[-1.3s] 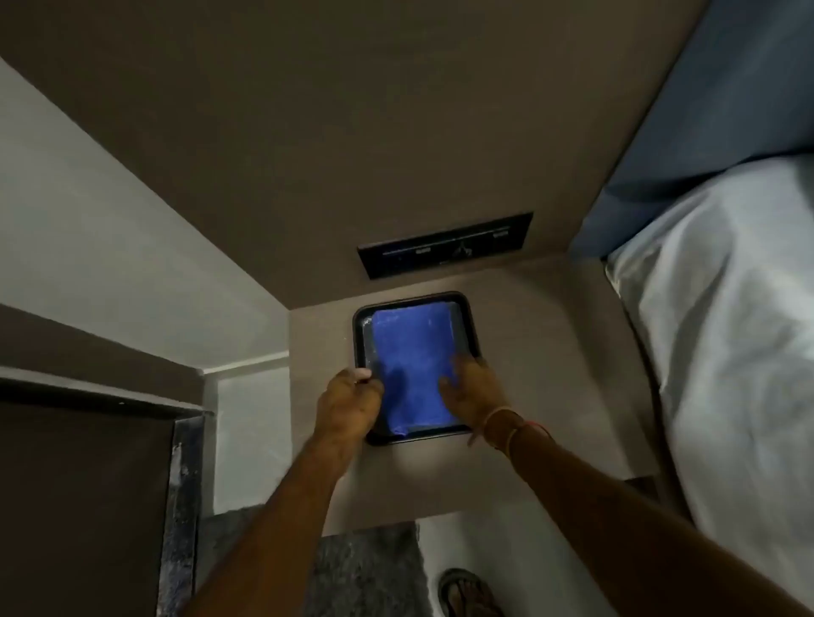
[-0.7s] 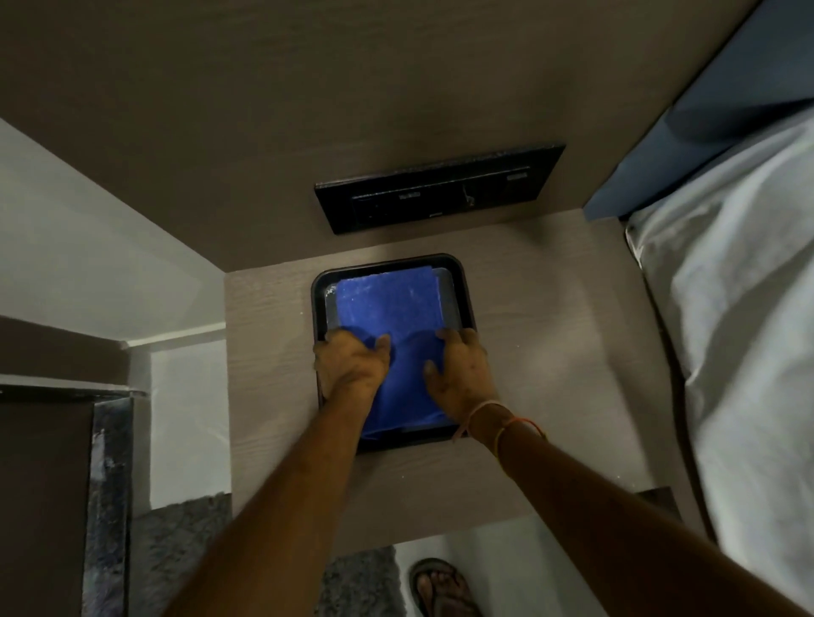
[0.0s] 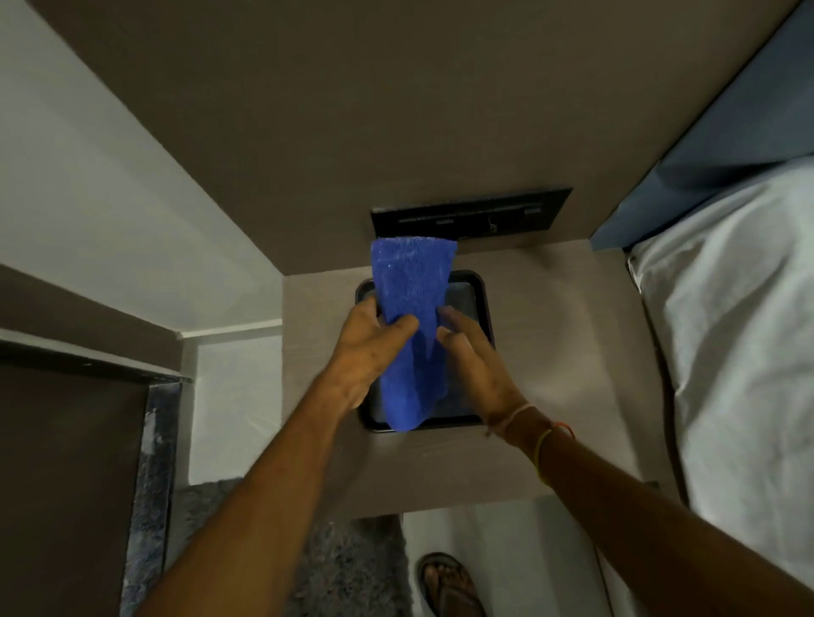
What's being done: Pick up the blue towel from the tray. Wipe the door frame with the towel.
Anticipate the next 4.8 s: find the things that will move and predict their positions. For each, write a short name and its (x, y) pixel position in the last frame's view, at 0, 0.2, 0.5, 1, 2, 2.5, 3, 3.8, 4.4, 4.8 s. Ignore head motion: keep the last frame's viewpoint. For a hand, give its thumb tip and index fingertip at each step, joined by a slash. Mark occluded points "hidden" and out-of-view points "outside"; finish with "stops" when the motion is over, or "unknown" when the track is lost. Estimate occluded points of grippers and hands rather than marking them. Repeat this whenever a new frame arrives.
blue towel: (412, 331) (311, 337) hidden hidden hidden hidden hidden hidden hidden hidden
left hand: (414, 316)/(411, 296) (326, 342)/(321, 289) unknown
right hand: (433, 332)/(434, 308) (285, 283)/(300, 251) unknown

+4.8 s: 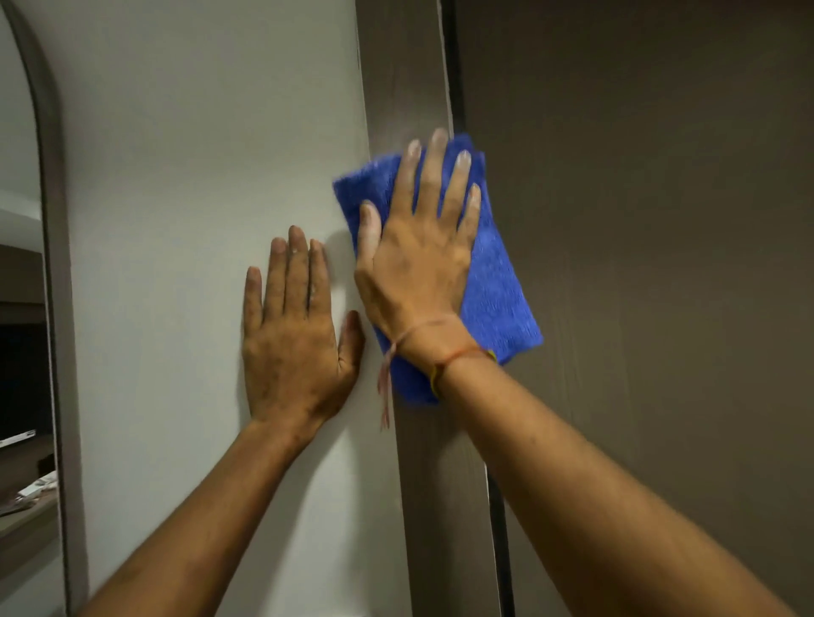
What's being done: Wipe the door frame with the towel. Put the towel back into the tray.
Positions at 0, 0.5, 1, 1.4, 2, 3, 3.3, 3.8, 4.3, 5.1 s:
blue towel: (439, 267) (438, 251) (440, 275) (429, 247) (441, 337) (459, 372) (613, 505) hidden hidden hidden
left hand: (352, 306)/(310, 241) (351, 308)/(311, 242) (338, 311)/(307, 242) (352, 303)/(309, 243) (339, 311)/(309, 241) (369, 381)/(351, 319) (652, 473)/(681, 434) unknown
right hand: (372, 207)/(424, 151) (355, 215)/(390, 144) (381, 208)/(436, 160) (375, 182)/(437, 138) (380, 274)/(439, 222) (425, 322)/(438, 283) (636, 364)/(611, 329) unknown

